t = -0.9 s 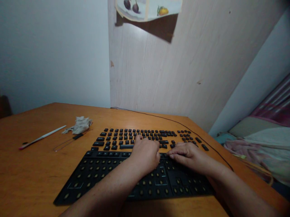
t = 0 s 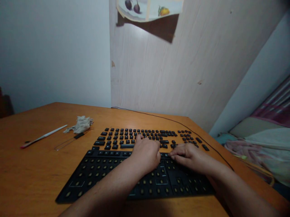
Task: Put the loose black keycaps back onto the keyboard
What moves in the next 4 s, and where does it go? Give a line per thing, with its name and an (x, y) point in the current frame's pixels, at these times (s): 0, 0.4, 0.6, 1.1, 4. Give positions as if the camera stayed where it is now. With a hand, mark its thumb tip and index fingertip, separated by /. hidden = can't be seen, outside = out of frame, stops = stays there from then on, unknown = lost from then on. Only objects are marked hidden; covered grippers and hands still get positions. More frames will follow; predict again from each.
left hand: (157, 152)/(157, 154) (158, 151)/(157, 154) (159, 151)/(157, 154) (164, 151)/(158, 155) (93, 124)/(90, 131)
right hand: (173, 157)/(170, 161) (173, 155)/(167, 156) (173, 152)/(167, 153) (176, 147)/(170, 146) (197, 138)/(195, 136)

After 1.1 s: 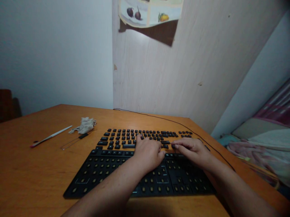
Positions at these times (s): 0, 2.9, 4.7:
left hand: (165, 151)/(159, 154) (96, 125)/(94, 131) unknown
right hand: (177, 146)/(171, 146) (198, 138)/(196, 137) (111, 132)/(113, 132)

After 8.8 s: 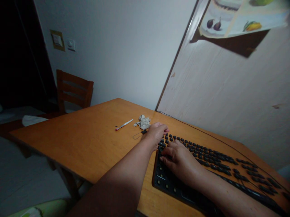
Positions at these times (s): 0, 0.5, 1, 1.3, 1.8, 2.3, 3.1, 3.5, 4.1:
left hand: (167, 129)/(168, 130) (167, 129)/(168, 131) (168, 130)/(168, 131) (168, 130)/(168, 131) (167, 129)/(167, 130) (167, 129)/(166, 130) (164, 129)/(163, 130) stops
right hand: (162, 158)/(164, 161) (162, 157)/(164, 164) (166, 165)/(161, 161) (166, 167)/(161, 163) (172, 167)/(164, 161) (172, 168)/(162, 162) (172, 168)/(163, 164) (178, 146)/(175, 146) (171, 134)/(170, 134)

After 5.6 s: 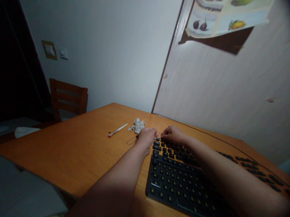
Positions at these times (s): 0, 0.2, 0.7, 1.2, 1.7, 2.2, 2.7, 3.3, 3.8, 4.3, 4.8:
small black keycap: (162, 137) (162, 137) (163, 135) (161, 133) (163, 132) (165, 134) (166, 135) (167, 136) (168, 137) (169, 139) (173, 143)
left hand: (157, 133)/(157, 134) (157, 133)/(157, 134) (158, 133)/(157, 135) (160, 131)/(161, 132) (162, 132)/(162, 130) (164, 134)/(164, 131) (165, 135)/(165, 132) (167, 133)/(164, 134) (169, 134)/(166, 135) (170, 137)/(168, 137) (167, 134)/(166, 135)
right hand: (163, 137)/(164, 137) (163, 137)/(163, 138) (163, 136)/(165, 137) (162, 131)/(164, 134) (166, 134)/(165, 134) (169, 135)/(167, 135) (170, 136)/(167, 135) (170, 137)/(168, 136) (171, 140)/(168, 139) (171, 142)/(170, 142) (176, 146)/(174, 147)

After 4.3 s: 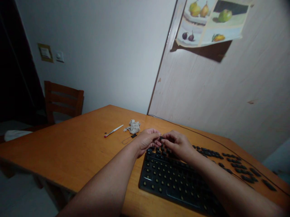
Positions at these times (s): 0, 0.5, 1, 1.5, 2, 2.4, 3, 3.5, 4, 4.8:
small black keycap: (161, 138) (164, 140) (157, 156) (154, 158) (155, 158) (154, 158) (154, 158) (166, 141) stops
left hand: (162, 136)/(160, 136) (160, 134)/(159, 135) (157, 133)/(157, 134) (158, 134)/(158, 135) (158, 134)/(158, 135) (158, 134)/(158, 135) (158, 135)/(158, 135) (165, 139)/(165, 141) (168, 143)/(167, 141) (167, 141)/(165, 142)
right hand: (163, 140)/(162, 141) (167, 144)/(165, 145) (160, 160)/(157, 160) (157, 162)/(155, 161) (157, 161)/(156, 160) (156, 161)/(156, 162) (156, 161)/(155, 162) (168, 145)/(168, 143) stops

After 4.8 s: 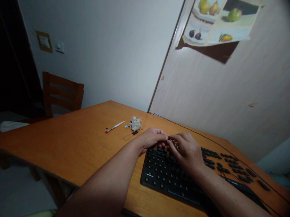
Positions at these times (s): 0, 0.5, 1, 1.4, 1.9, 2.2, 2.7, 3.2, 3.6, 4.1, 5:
small black keycap: (169, 138) (167, 139) (156, 155) stops
left hand: (170, 139)/(167, 140) (168, 135)/(166, 140) (162, 132)/(162, 134) (162, 132)/(162, 134) (162, 133)/(162, 135) (162, 133)/(162, 135) (162, 134)/(162, 136) (161, 135)/(162, 136) (161, 135)/(162, 136) (160, 133)/(161, 135) (157, 129)/(156, 131)
right hand: (170, 142)/(170, 139) (169, 143)/(169, 141) (158, 158)/(159, 158) (157, 158)/(158, 158) (158, 158)/(158, 158) (157, 158)/(158, 158) (157, 159)/(158, 159) (158, 159)/(161, 163) (159, 160)/(161, 164) (164, 160)/(159, 161) (163, 163)/(157, 165)

